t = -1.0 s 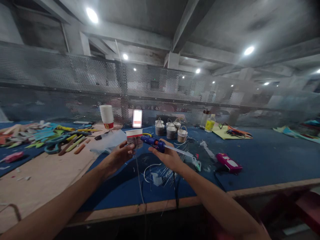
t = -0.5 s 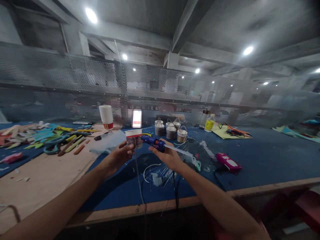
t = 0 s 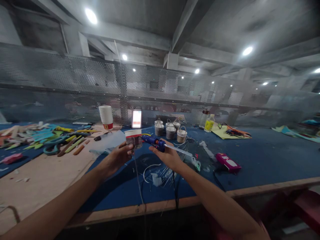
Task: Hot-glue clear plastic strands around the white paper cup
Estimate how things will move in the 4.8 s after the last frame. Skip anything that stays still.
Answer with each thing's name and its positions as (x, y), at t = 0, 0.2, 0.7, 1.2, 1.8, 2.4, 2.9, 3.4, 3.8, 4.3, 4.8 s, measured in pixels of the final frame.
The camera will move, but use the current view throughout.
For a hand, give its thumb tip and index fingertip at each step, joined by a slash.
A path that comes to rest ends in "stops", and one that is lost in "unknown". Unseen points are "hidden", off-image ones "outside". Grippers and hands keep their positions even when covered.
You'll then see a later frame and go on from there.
blue hot glue gun: (155, 143) (156, 143) (156, 142) (156, 142) (156, 143) (157, 141) (159, 139) (158, 142) (154, 146) (152, 147) (150, 149)
clear plastic strand: (138, 175) (137, 175) (136, 174) (136, 174) (135, 174) (134, 174) (133, 174) (136, 175) (138, 176) (140, 174) (149, 173)
right hand: (150, 148)/(154, 149) (150, 147)/(154, 148) (150, 146)/(154, 147) (150, 146)/(153, 146) (149, 148)/(152, 147) (150, 146)/(151, 145) (152, 143)/(154, 146) (160, 148)/(161, 142) (153, 149)/(156, 146) (137, 145)/(142, 146) (144, 141)/(146, 142)

